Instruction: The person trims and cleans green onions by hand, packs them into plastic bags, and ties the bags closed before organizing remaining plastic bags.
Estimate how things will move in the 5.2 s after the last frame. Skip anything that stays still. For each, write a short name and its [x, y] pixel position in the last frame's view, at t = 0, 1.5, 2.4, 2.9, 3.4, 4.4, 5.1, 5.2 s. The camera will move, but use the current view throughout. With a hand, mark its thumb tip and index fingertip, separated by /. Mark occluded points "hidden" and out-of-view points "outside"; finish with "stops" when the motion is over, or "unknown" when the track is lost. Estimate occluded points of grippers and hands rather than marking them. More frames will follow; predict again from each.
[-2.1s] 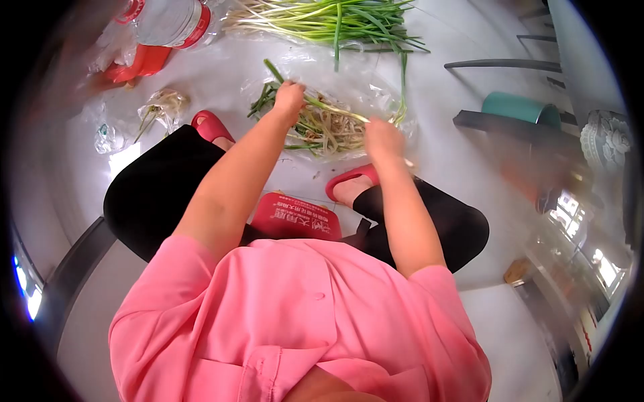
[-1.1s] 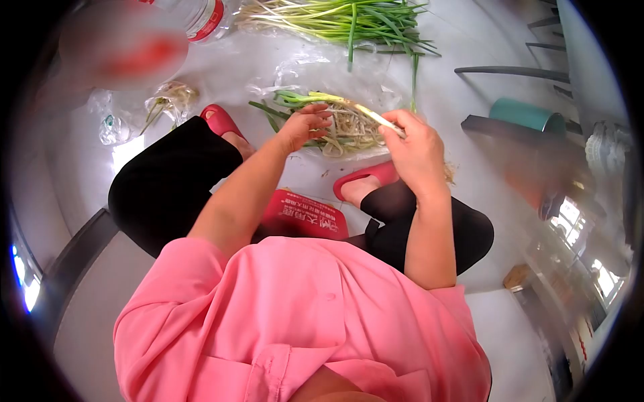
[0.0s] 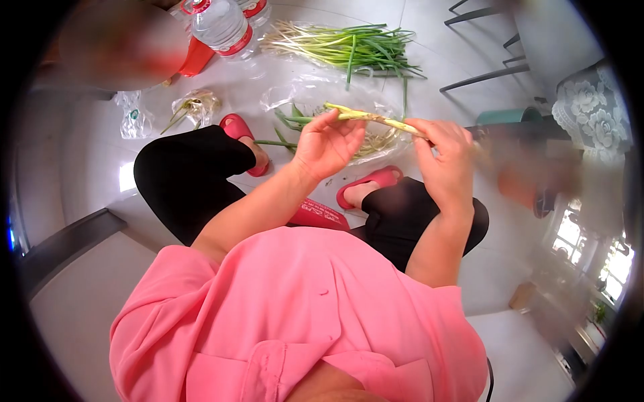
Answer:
single green onion: [360, 116] [266, 129] [224, 103] [234, 100] [227, 105] [230, 114] [232, 98] [231, 99]
left hand: [335, 109]/[350, 111] [273, 122]/[283, 121] [218, 89]/[232, 94] [220, 93]/[238, 95] [218, 99]/[236, 100] [188, 100]/[205, 97] [178, 95]/[192, 90] [175, 96]/[190, 91]
right hand: [423, 139]/[415, 125] [332, 125]/[333, 123] [340, 121]/[341, 115] [296, 130]/[295, 132] [293, 129]/[292, 139] [365, 131]/[366, 135] [342, 126]/[343, 120] [342, 127]/[345, 122]

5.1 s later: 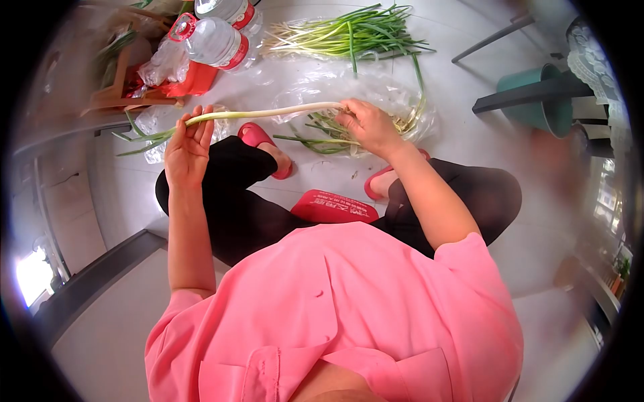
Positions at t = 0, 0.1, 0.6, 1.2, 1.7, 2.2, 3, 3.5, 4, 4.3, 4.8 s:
single green onion: [226, 115] [224, 116] [202, 110] [220, 133] [231, 119] [274, 103] [268, 75] [269, 50] outside [295, 22] hidden
left hand: [177, 122]/[189, 115] [175, 124]/[187, 116] [189, 116]/[196, 102] [234, 126]/[241, 118] [254, 118]/[258, 112] [295, 112]/[297, 108] [276, 77]/[278, 74] [273, 52]/[278, 50] [318, 12]/[315, 8] [322, 21]/[321, 11] [292, 122]/[291, 114]
right hand: [343, 118]/[344, 112] [342, 119]/[345, 113] [337, 124]/[344, 133] [364, 124]/[366, 132] [363, 133]/[377, 131] [356, 128]/[354, 108] [412, 97]/[415, 103] [383, 126]/[378, 121] [384, 122]/[385, 114] [388, 124]/[388, 112] [335, 140]/[330, 125]

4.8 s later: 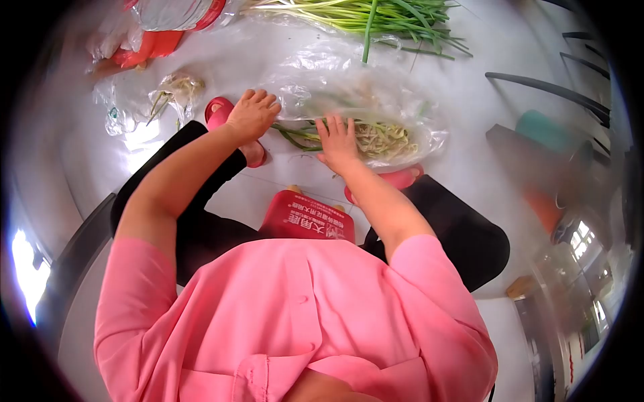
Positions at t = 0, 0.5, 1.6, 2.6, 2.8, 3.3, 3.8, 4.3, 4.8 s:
large clear plastic bag with onion scraps: [350, 123] [355, 137] [308, 134] [299, 207] [261, 284] [280, 246] [301, 244] [285, 216] [214, 181]
left hand: [271, 119]/[271, 108] [270, 135]/[257, 146] [142, 86]/[145, 92] [184, 311]/[197, 284] [195, 324]/[192, 293] [169, 317]/[132, 281] [178, 291]/[139, 255] [229, 278]/[207, 228] [189, 251]/[187, 233]
right hand: [322, 144]/[319, 125] [389, 120]/[393, 102] [453, 169]/[451, 155] [340, 195]/[324, 181] [347, 181]/[349, 165] [440, 259]/[465, 258] [514, 289]/[506, 276] [262, 227]/[242, 197] [187, 128]/[153, 100]

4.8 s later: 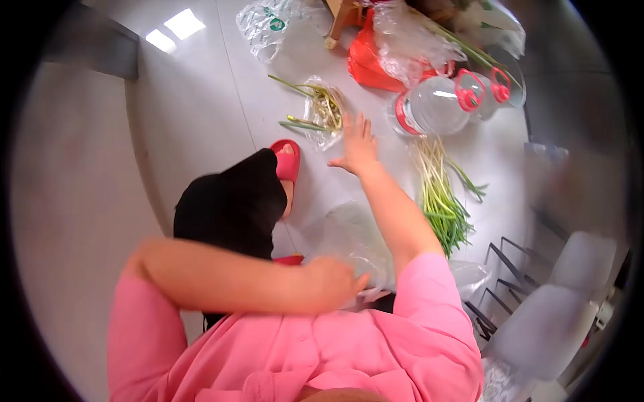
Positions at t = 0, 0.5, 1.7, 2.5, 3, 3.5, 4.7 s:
large clear plastic bag with onion scraps: [352, 246] [344, 195] [391, 310] [408, 262] [415, 187] [403, 172] [416, 257]
small clear plastic bag with peelings: [322, 111] [314, 119] [391, 311] hidden hidden hidden hidden
left hand: [339, 294]/[351, 281] [330, 237]/[331, 225] [426, 242]/[430, 222] [482, 175]/[506, 174] [469, 163]/[480, 139] [446, 141]/[457, 108] [387, 204]/[429, 170]
right hand: [333, 164]/[349, 114] [322, 138]/[318, 120] [387, 310]/[390, 311] [435, 355]/[440, 355] [333, 277]/[345, 273] [329, 254]/[329, 249] [407, 231]/[404, 223]

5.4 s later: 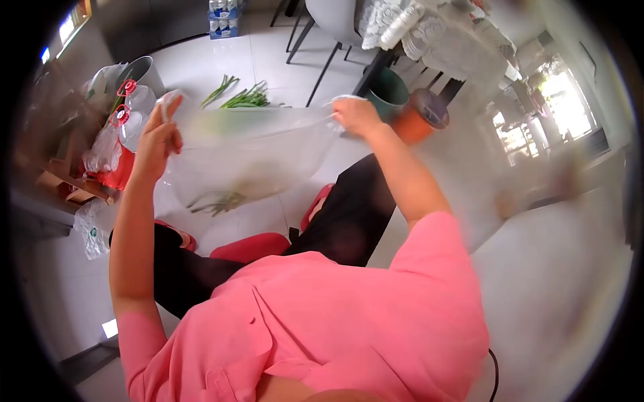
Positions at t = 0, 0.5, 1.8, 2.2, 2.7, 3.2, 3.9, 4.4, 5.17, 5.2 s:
large clear plastic bag with onion scraps: [247, 159] [379, 147] hidden hidden hidden hidden hidden hidden hidden hidden
bunch of green onions: [240, 106] [240, 106] [240, 106] [240, 106] [240, 106] [240, 106] [240, 106] [240, 106] [202, 120] [202, 121]
empty clear plastic bag: hidden hidden [242, 135] [242, 135] [234, 131] [225, 124] [216, 117] [207, 119] stops
left hand: [174, 122]/[174, 94] [348, 103]/[339, 86] [157, 145]/[163, 152] [164, 153]/[162, 139] [177, 157]/[178, 142] [170, 123]/[174, 108] [221, 131]/[218, 130] [213, 127]/[215, 135] [210, 124]/[209, 136] [210, 125]/[208, 138]
right hand: [336, 116]/[337, 112] [467, 143]/[468, 141] [282, 94]/[283, 95] [253, 126]/[256, 122] [244, 122]/[246, 122] [235, 117]/[237, 116] [225, 108]/[227, 110] [214, 102]/[216, 102] [202, 116]/[206, 115] [202, 116]/[206, 115]

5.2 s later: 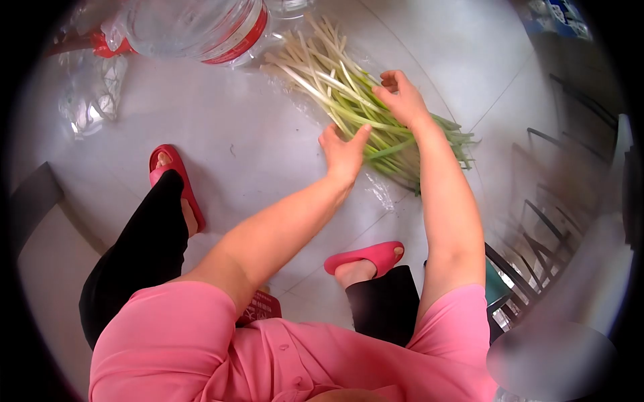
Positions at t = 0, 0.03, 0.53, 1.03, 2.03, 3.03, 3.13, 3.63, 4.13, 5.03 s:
bunch of green onions: [364, 115] [364, 116] [364, 123] [386, 129] outside outside outside outside outside outside
empty clear plastic bag: [367, 176] [367, 176] [368, 162] [411, 85] hidden hidden hidden hidden hidden outside
left hand: [367, 128]/[344, 123] [366, 127]/[340, 123] [362, 103]/[348, 103] [368, 91]/[387, 100] unknown
right hand: [376, 88]/[383, 83] [375, 86]/[383, 83] [353, 88]/[360, 104] [394, 102]/[391, 115] unknown

